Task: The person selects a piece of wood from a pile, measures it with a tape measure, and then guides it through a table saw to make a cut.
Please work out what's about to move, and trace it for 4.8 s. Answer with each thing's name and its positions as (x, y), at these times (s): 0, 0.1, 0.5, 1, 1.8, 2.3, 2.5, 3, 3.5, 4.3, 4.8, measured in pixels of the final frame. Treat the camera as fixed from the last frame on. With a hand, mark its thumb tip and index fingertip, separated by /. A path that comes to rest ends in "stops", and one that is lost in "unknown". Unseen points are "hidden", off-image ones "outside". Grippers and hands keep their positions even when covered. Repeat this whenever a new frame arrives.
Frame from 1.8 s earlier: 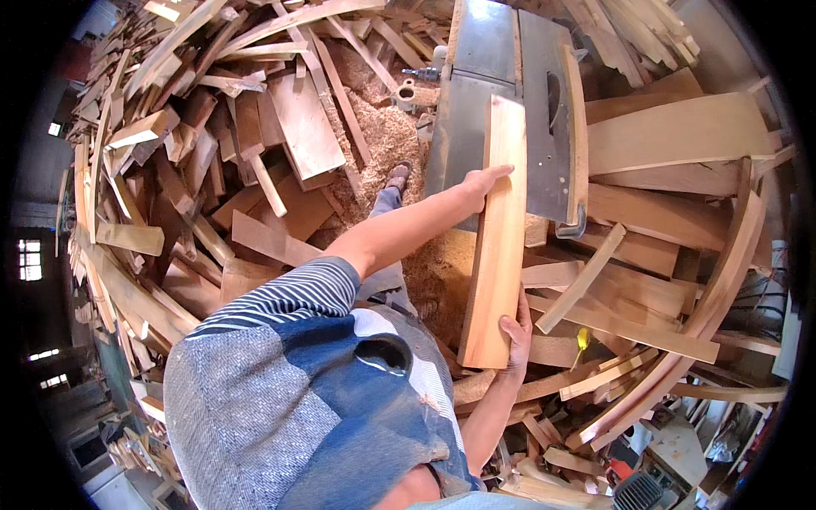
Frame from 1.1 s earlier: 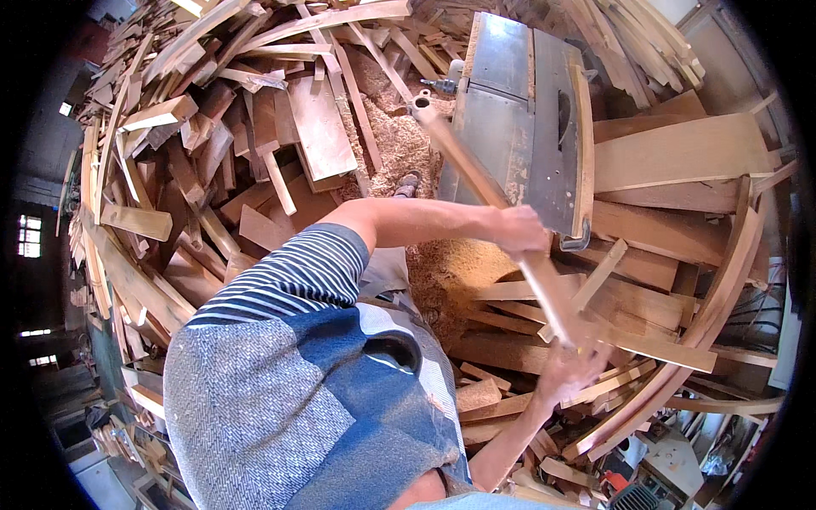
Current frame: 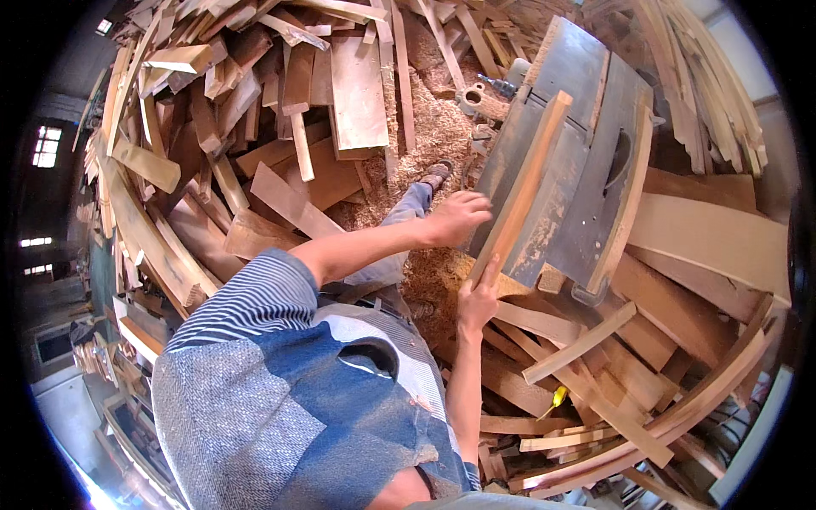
long pale wooden plank: (524, 189) (529, 178) (551, 123) (568, 70) (568, 103) (585, 71) (588, 60) (571, 113) (589, 71) (579, 139) (595, 75)
left hand: (470, 225)/(485, 220) (434, 227)/(450, 218) (408, 246)/(399, 219) (419, 229)/(406, 198) (424, 220)/(414, 189) (420, 215)/(406, 185) (419, 213)/(406, 184) (425, 222)/(417, 189) (422, 213)/(410, 183) (420, 220)/(410, 188) (417, 210)/(405, 181)
right hand: (473, 283)/(498, 257) (480, 271)/(505, 244) (519, 203)/(541, 173) (560, 111)/(575, 93) (550, 169)/(569, 148) (579, 112)/(593, 96) (585, 98)/(597, 83) (550, 181)/(568, 157) (584, 109)/(598, 92) (545, 221)/(568, 194) (589, 114)/(602, 98)

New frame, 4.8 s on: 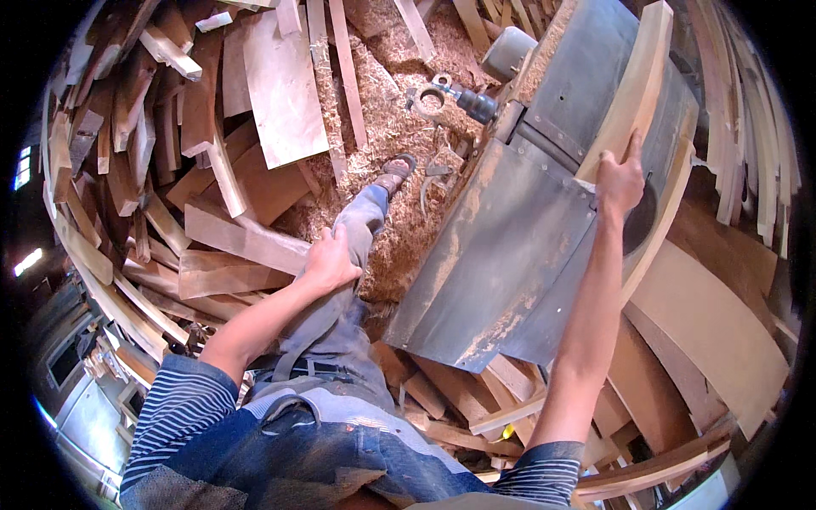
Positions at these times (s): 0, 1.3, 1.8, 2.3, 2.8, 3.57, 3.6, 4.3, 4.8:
long pale wooden plank: (636, 92) (585, 75) (603, 55) (531, 189) (583, 75) (536, 174) (525, 196) (463, 282) (503, 219)
left hand: (355, 270)/(338, 231) (360, 280)/(343, 243) (362, 278)/(343, 241) (371, 283)/(354, 244) (369, 273)/(351, 232) (431, 251)/(413, 219) (445, 259)/(426, 224) (479, 288)/(482, 258) (528, 217)/(531, 179)
right hand: (611, 156)/(638, 130) (554, 150)/(587, 117) (578, 126)/(604, 96) (464, 302)/(498, 277) (553, 159)/(585, 124) (471, 290)/(506, 263) (457, 309)/(490, 286) (400, 375)/(421, 363) (434, 332)/(461, 311)

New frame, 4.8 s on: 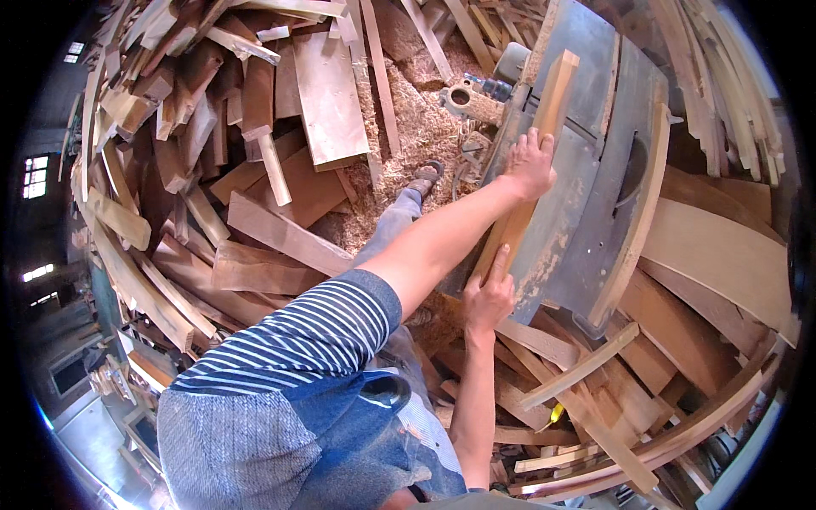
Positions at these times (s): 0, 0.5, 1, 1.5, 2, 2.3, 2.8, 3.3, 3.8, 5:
long pale wooden plank: (529, 166) (550, 108) (568, 66) (582, 34) (568, 142) (538, 239) (503, 308) (445, 261) (318, 260) (297, 345)
yellow tape measure: (557, 412) (557, 412) (557, 412) (557, 412) (557, 412) (557, 412) (557, 412) (557, 412) hidden outside
left hand: (547, 169)/(545, 138) (572, 110)/(555, 80) (419, 211)/(409, 192) (434, 199)/(426, 183) (531, 144)/(544, 158) (550, 182)/(564, 200) (522, 257)/(522, 249) (456, 225)/(465, 211) (258, 257)/(298, 192) (245, 353)/(337, 348)
right hand: (483, 278)/(508, 246) (520, 202)/(542, 169) (555, 121)/(572, 96) (575, 79)/(590, 57) (584, 240)/(574, 205) (534, 357)/(523, 319) (510, 388)/(489, 376) (542, 410)/(548, 406) (557, 384)/(557, 390) unknown

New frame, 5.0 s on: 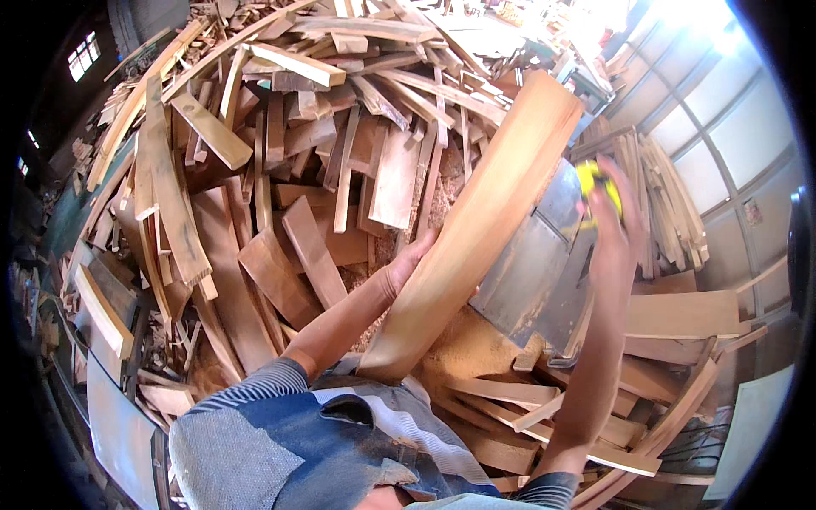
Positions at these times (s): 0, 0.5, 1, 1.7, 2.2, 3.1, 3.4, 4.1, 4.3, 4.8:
long pale wooden plank: (478, 223) (402, 203) (368, 188) (345, 203) (350, 203) (312, 285) (313, 289) (316, 295) (319, 296) (308, 292)
yellow tape measure: (598, 191) (473, 37) (563, 83) (540, 70) (542, 77) (427, 343) (430, 339) (431, 342) (433, 342) (448, 338)
left hand: (430, 224)/(477, 249) (361, 214)/(415, 226) (320, 223)/(387, 216) (300, 241)/(374, 227) (298, 235)/(372, 222) (280, 261)/(317, 248) (281, 261)/(321, 250) (280, 260)/(326, 253) (283, 262)/(329, 257) (274, 277)/(299, 268)
right hand: (599, 194)/(599, 168) (450, 48)/(459, 24) (563, 99)/(542, 52) (543, 86)/(520, 39) (540, 96)/(518, 47) (443, 349)/(417, 333) (445, 347)/(420, 332) (444, 351)/(420, 336) (445, 352)/(423, 336) (448, 334)/(434, 317)

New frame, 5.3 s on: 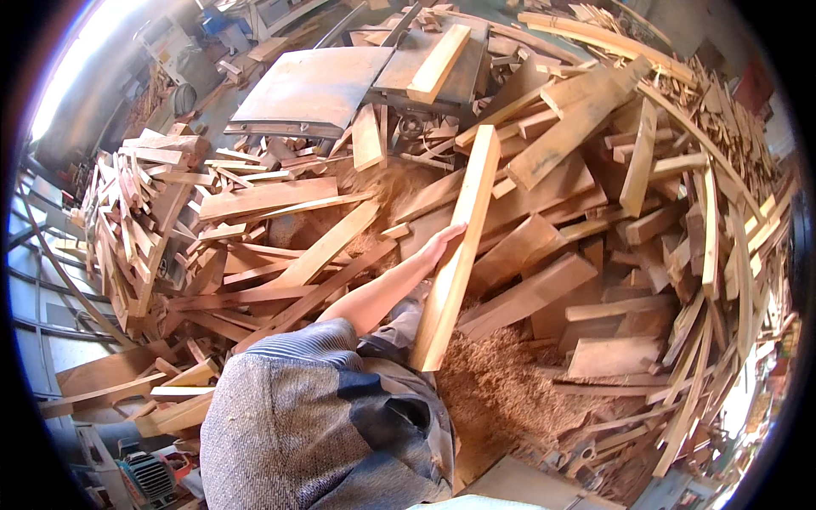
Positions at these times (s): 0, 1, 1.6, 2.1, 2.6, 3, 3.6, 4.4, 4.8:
long pale wooden plank: (462, 249) (434, 45) (440, 49) stops
left hand: (461, 223)/(471, 233) (444, 92)/(423, 75) (432, 97)/(421, 77) (441, 152)/(443, 132) (413, 259)/(410, 253) (424, 268)/(421, 264) (423, 279)/(423, 271) (465, 316)/(468, 303) (528, 380)/(531, 380)
right hand: (453, 417)/(454, 413) (474, 354)/(481, 356) (451, 377)/(461, 379) (404, 387)/(407, 393) (407, 382)/(410, 387) (411, 386)/(414, 391) (398, 397)/(400, 401) (407, 422)/(405, 421) (413, 418)/(413, 419)

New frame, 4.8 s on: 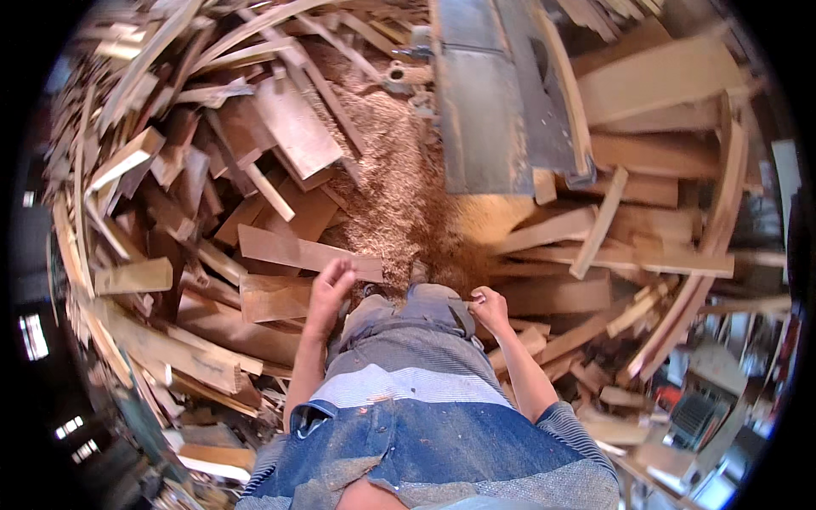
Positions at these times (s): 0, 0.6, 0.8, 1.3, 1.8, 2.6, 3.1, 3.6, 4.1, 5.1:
thick yellowish wooden board: (609, 431) (609, 431) (609, 431) (609, 431) (609, 431) (609, 431) (623, 422) (639, 407) (627, 425) (598, 431)
left hand: (346, 276)/(346, 265) (175, 501)/(144, 506) outside outside (305, 433)/(435, 383) (378, 196)/(409, 197) (425, 196)/(448, 200) (426, 206)/(447, 209) (414, 209)/(430, 213) (494, 305)/(503, 310)
right hand: (470, 298)/(471, 295) (451, 387)/(452, 387) (449, 380)/(450, 381) (475, 361)/(474, 360) (543, 424)/(538, 423) (574, 429)/(569, 431) (585, 417)/(593, 432) (605, 399)/(610, 403) (589, 415)/(595, 441) (524, 473)/(540, 428)

